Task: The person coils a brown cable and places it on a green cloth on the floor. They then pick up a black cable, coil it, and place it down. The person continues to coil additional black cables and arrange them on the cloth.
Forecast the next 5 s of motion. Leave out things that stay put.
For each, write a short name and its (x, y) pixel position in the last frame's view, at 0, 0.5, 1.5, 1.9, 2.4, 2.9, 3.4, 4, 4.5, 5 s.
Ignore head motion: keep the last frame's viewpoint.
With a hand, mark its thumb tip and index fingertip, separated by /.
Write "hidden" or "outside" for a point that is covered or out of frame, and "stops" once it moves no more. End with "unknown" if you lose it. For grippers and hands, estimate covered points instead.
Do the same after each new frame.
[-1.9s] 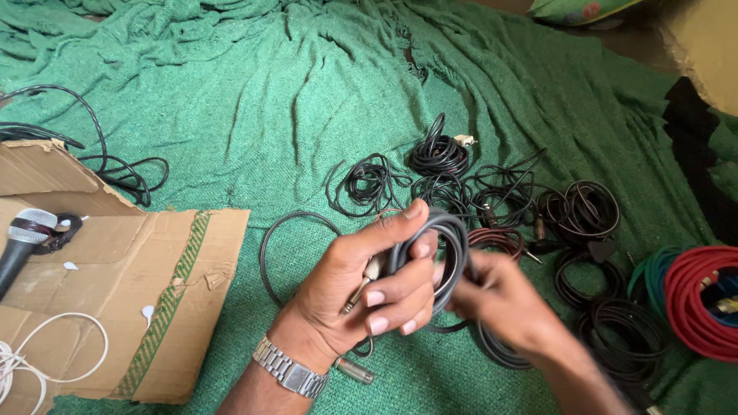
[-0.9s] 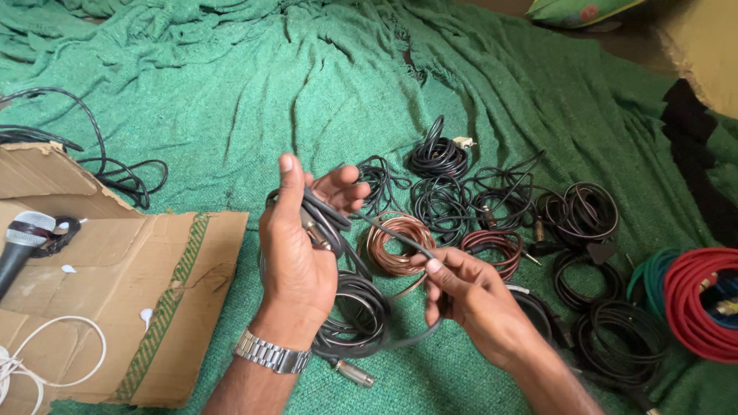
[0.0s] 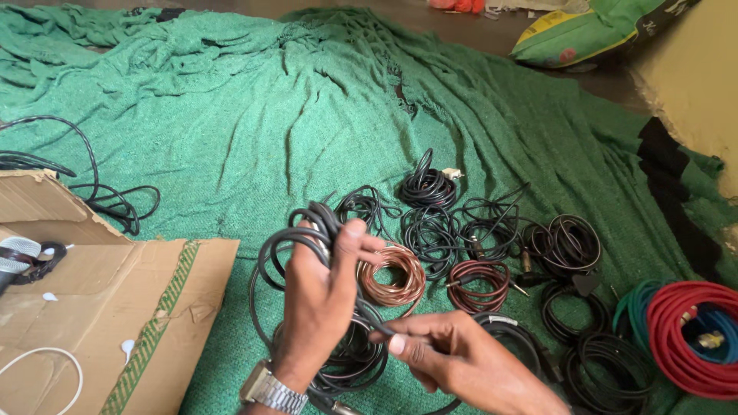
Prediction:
black audio cable with metal plugs: (323, 236) (365, 245) (398, 262) (377, 264) (434, 284) (361, 231) (352, 228) (393, 251) (385, 248) (409, 265)
left hand: (356, 224)/(360, 235) (338, 208)/(354, 231) (427, 279)/(405, 289) (371, 228)/(366, 250) (403, 253)/(406, 283) (318, 192)/(334, 212) (386, 222)/(389, 239) (422, 289)/(398, 287) (418, 265)/(403, 271) (434, 284)/(410, 303)
right hand: (390, 346)/(372, 352) (402, 333)/(405, 337) (421, 343)/(427, 345) (464, 302)/(451, 313) (451, 283)/(437, 299) (410, 318)/(399, 322) (406, 319)/(384, 326) (409, 357)/(399, 346) (445, 293)/(434, 290) (483, 265)/(466, 275)

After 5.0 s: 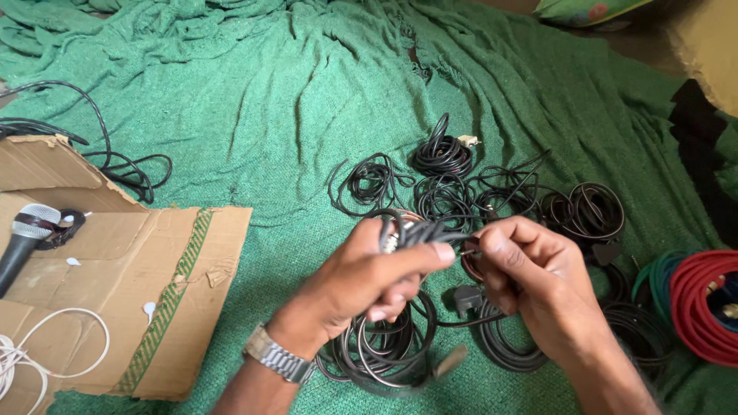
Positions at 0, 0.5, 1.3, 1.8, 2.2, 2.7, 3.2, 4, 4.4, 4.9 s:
black audio cable with metal plugs: (417, 236) (417, 243) (364, 217) (410, 222) (418, 233) (433, 250) (426, 246) (381, 200) (332, 190) (329, 193)
left hand: (443, 254)/(418, 274) (395, 206)/(398, 233) (345, 167)/(365, 188) (441, 255)/(406, 245) (460, 252)/(417, 278) (464, 280)/(437, 282) (384, 202)/(390, 234) (307, 157)/(334, 191) (253, 154)/(283, 174) (267, 155)/(303, 176)
right hand: (494, 237)/(476, 248) (536, 218)/(509, 222) (398, 346)/(406, 354) (440, 299)/(439, 301) (464, 267)/(464, 251) (477, 263)/(487, 272) (506, 251)/(484, 260) (456, 268)/(455, 289) (459, 258)/(443, 261) (408, 358)/(414, 376)

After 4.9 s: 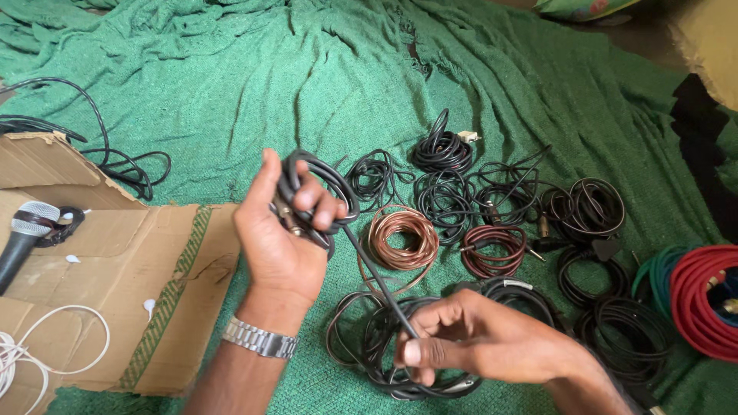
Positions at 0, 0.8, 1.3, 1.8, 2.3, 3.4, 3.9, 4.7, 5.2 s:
black audio cable with metal plugs: (325, 190) (401, 227) (419, 253) (391, 226) (434, 266) (360, 189) (354, 188) (400, 252) (404, 262)
left hand: (262, 153)/(298, 173) (430, 242)/(418, 258) (435, 272)/(421, 279) (348, 182)/(359, 205) (393, 214)/(403, 251) (292, 158)/(319, 178) (385, 186)/(391, 216) (434, 273)/(423, 304) (439, 288)/(424, 282)
right hand: (405, 355)/(411, 373) (434, 286)/(438, 289) (452, 277)/(467, 279) (446, 302)/(427, 302) (557, 204)/(522, 199) (416, 303)/(430, 320) (403, 329)/(417, 336) (429, 318)/(435, 301) (441, 290)/(448, 274)

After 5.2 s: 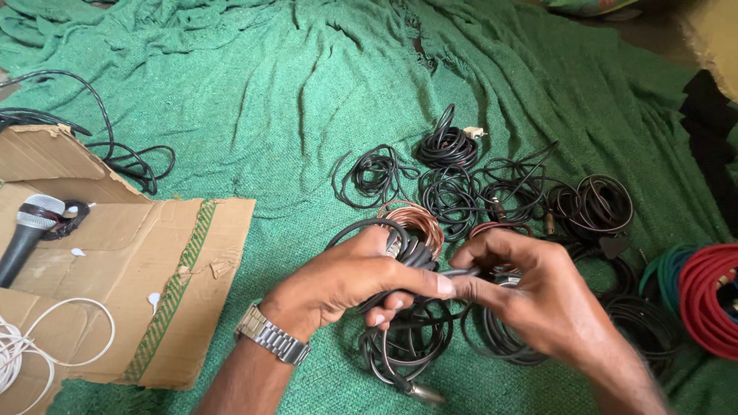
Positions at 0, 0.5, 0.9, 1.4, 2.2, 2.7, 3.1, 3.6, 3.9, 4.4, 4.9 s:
black audio cable with metal plugs: (413, 256) (420, 263) (355, 201) (340, 189) (430, 219) (428, 214) (429, 236) (426, 216) (399, 201) (377, 204) (386, 196)
left hand: (449, 282)/(433, 276) (416, 222)/(410, 234) (318, 161)/(316, 178) (294, 153)/(295, 172) (415, 182)/(413, 209) (381, 175)/(385, 199) (405, 186)/(403, 212) (383, 170)/(392, 191) (352, 158)/(360, 175) (389, 177)/(406, 173) (413, 212)/(417, 218)
right hand: (449, 284)/(457, 269) (476, 261)/(470, 244) (488, 291)/(487, 280) (504, 291)/(497, 281) (452, 258)/(453, 242) (442, 291)/(440, 277) (506, 217)/(480, 216) (438, 274)/(422, 273) (448, 256)/(426, 263) (423, 283)/(408, 268) (477, 284)/(464, 295)

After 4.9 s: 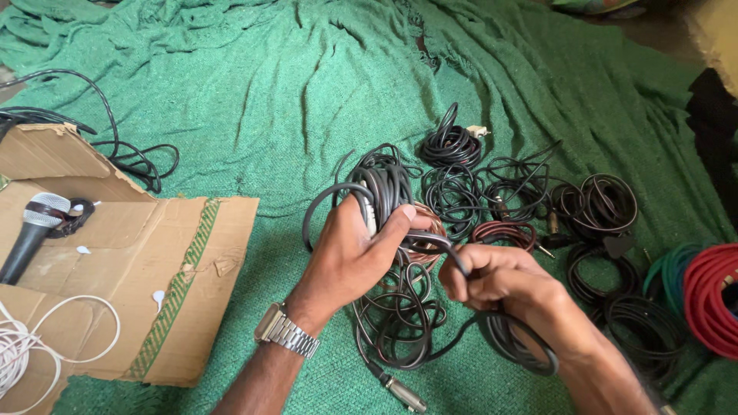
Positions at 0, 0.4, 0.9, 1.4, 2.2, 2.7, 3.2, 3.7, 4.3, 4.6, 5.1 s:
black audio cable with metal plugs: (383, 198) (380, 200) (387, 222) (401, 237) (412, 244) (397, 224) (408, 246) (425, 287) (421, 252) (416, 244) (346, 202)
left hand: (411, 214)/(415, 220) (400, 202)/(413, 208) (412, 242)/(393, 250) (418, 270)/(402, 275) (433, 269)/(423, 272) (430, 237)/(429, 249) (434, 272)/(413, 283) (440, 269)/(432, 269) (392, 214)/(389, 230) (385, 204)/(382, 222) (305, 168)/(299, 186)
right hand: (474, 285)/(462, 296) (439, 333)/(467, 367) (487, 294)/(487, 337) (546, 219)/(537, 257) (460, 289)/(456, 257) (437, 284)/(450, 278) (472, 262)/(461, 253) (457, 306)/(467, 271) (463, 295)/(463, 262) (478, 257)/(483, 227) (498, 263)/(472, 244)

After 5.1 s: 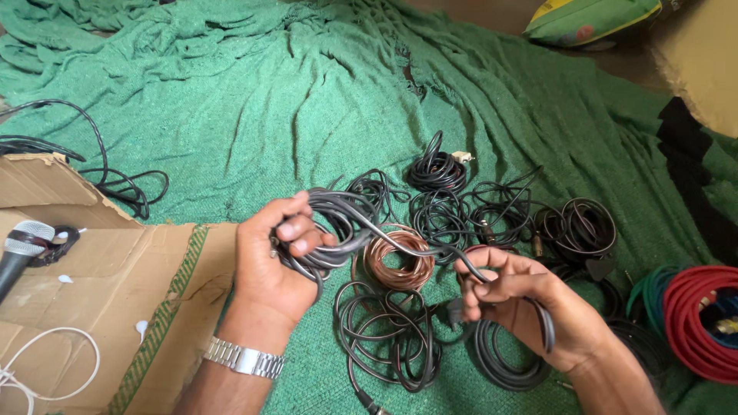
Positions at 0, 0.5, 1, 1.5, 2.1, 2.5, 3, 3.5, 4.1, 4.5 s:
black audio cable with metal plugs: (337, 228) (287, 235) (305, 228) (415, 254) (410, 246) (441, 253) (424, 235) (369, 211) (349, 208) (321, 210)
left hand: (296, 195)/(290, 213) (247, 204)/(242, 223) (269, 195)/(264, 207) (379, 212)/(376, 232) (382, 208)/(386, 232) (393, 213)/(399, 239) (361, 197)/(368, 219) (301, 175)/(309, 193) (284, 172)/(291, 192) (262, 174)/(265, 198)
right hand: (486, 286)/(461, 268) (526, 228)/(504, 223) (521, 239)/(523, 238) (441, 295)/(433, 262) (500, 241)/(483, 229) (466, 289)/(454, 301) (428, 312)/(445, 313) (463, 293)/(495, 253) (464, 283)/(498, 239) (530, 279)/(524, 225)

